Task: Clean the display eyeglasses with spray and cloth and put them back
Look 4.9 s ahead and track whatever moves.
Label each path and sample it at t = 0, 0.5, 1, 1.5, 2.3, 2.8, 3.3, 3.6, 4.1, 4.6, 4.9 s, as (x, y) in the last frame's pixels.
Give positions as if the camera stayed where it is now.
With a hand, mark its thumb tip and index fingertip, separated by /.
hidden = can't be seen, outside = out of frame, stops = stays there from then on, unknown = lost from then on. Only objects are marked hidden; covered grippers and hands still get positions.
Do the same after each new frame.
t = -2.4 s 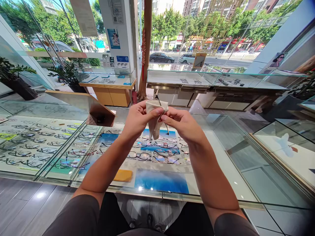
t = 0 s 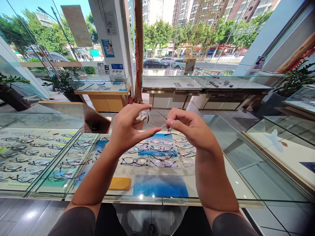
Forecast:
thin metal-rimmed eyeglasses: (161, 122) (157, 114) (152, 105) (157, 104) (157, 102) (156, 102) (156, 102) (156, 102) (159, 101) (158, 101) (155, 102)
beige cleaning cloth: (141, 119) (131, 116) (119, 113) (121, 115) (124, 114) (124, 115) (124, 115) (124, 115) (130, 113) (130, 114) (126, 114)
right hand: (165, 120)/(170, 128) (189, 102)/(187, 98) (164, 115)/(174, 102) (171, 113)/(178, 99) (170, 113)/(180, 99) (169, 113)/(178, 98) (169, 112)/(179, 97) (169, 112)/(181, 100) (171, 110)/(185, 97) (171, 110)/(184, 96) (168, 110)/(178, 101)

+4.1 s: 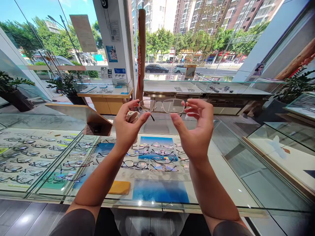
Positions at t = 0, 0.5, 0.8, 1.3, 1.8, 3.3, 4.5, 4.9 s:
thin metal-rimmed eyeglasses: (160, 106) (160, 106) (156, 107) (156, 106) (155, 105) (153, 106) (158, 110) (157, 110)
left hand: (150, 113)/(140, 102) (150, 113)/(140, 102) (148, 113)/(136, 102) (148, 112)/(135, 100) (148, 112)/(136, 98) (147, 112)/(128, 96) (150, 114)/(133, 98) (150, 114)/(134, 99)
right hand: (172, 114)/(186, 102) (172, 114)/(185, 102) (169, 115)/(179, 106) (170, 115)/(179, 105) (170, 115)/(179, 102) (180, 112)/(181, 101) (186, 108)/(182, 108) (183, 108)/(181, 109)

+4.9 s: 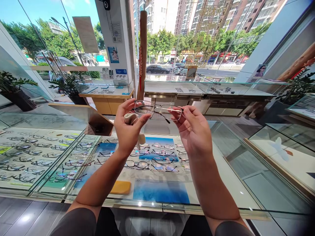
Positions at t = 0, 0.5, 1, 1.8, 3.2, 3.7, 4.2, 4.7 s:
thin metal-rimmed eyeglasses: (158, 111) (158, 111) (160, 118) (160, 121) (141, 174) (117, 148) (116, 139) (120, 139)
beige cleaning cloth: (132, 122) (130, 122) (134, 122) (127, 134) hidden (143, 184) stops
left hand: (151, 114)/(136, 99) (151, 117)/(135, 100) (157, 126)/(147, 102) (147, 133)/(141, 125) (145, 187)/(145, 181) (115, 151)/(115, 151) (115, 139)/(113, 135) (117, 138)/(115, 137)
right hand: (184, 108)/(182, 109) (185, 109)/(184, 110) (178, 114)/(173, 114) (169, 124)/(169, 127) (144, 184)/(141, 179) (178, 180)/(189, 194) (190, 178)/(201, 193) (190, 179)/(201, 193)

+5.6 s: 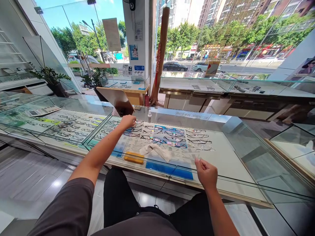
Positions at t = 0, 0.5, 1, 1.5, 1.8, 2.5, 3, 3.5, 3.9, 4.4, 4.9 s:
dark-rimmed eyeglasses: hidden (136, 120) (139, 116) (167, 116) (166, 122) (166, 120) (168, 121) (167, 121) (165, 119) (164, 119) (167, 120)
left hand: (135, 123)/(135, 121) (137, 122)/(136, 118) (138, 113)/(136, 115) (166, 116)/(164, 118) (166, 122)/(165, 123) (163, 121)/(164, 123) (167, 124)/(166, 125) (166, 123)/(165, 125) (164, 121)/(163, 122) (164, 121)/(163, 122) (166, 123)/(167, 123)
right hand: (196, 159)/(205, 171) (196, 159)/(205, 171) (195, 153)/(202, 166) (167, 119)/(168, 122) (167, 121)/(166, 126) (181, 119)/(180, 116) (170, 122)/(182, 115) (176, 123)/(180, 112) (178, 126)/(178, 116) (167, 126)/(168, 119) (164, 127)/(163, 122)

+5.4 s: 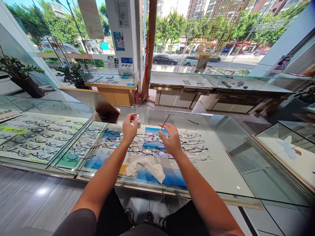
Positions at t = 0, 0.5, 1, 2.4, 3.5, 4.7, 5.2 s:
beige cleaning cloth: (146, 168) (146, 168) (146, 168) (146, 168) (146, 168) (153, 168) (142, 155)
dark-rimmed eyeglasses: (164, 126) (164, 125) (164, 125) (157, 135) (165, 125) (170, 123) (170, 122)
small spray bottle: (138, 121) (138, 121) (138, 121) (145, 129) (138, 120) (144, 125) (144, 125)
left hand: (136, 120)/(137, 115) (134, 117)/(137, 117) (144, 124)/(143, 119) (149, 124)/(148, 131) (144, 123)/(142, 120) (154, 174)/(156, 168) (148, 144)/(147, 144)
right hand: (160, 131)/(158, 125) (160, 130)/(158, 125) (160, 130)/(157, 126) (154, 137)/(149, 139) (164, 127)/(158, 126) (167, 124)/(161, 123) (168, 123)/(162, 123)

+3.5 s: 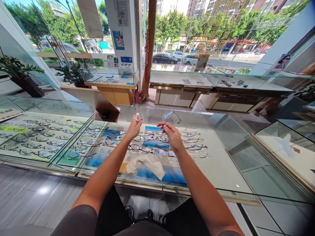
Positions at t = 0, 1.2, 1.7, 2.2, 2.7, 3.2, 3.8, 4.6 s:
beige cleaning cloth: (146, 165) (153, 166) (142, 153) (155, 112) (160, 114) (162, 117) (164, 120) (165, 115)
dark-rimmed eyeglasses: (165, 123) (169, 121) (170, 120) (185, 95) (173, 98) (171, 98) (174, 96) (172, 99)
small spray bottle: (138, 119) (144, 123) (144, 123) hidden hidden hidden hidden hidden
left hand: (143, 122)/(142, 119) (154, 171)/(156, 165) (148, 141)/(147, 142) (163, 98)/(163, 106) (165, 96)/(170, 105) (172, 105)/(173, 107) (175, 110)/(175, 105) (172, 106)/(171, 104)
right hand: (163, 125)/(158, 125) (166, 122)/(161, 121) (168, 121)/(162, 121) (183, 95)/(175, 98) (174, 96)/(165, 97) (173, 95)/(165, 96) (175, 95)/(166, 97) (173, 98)/(161, 98)

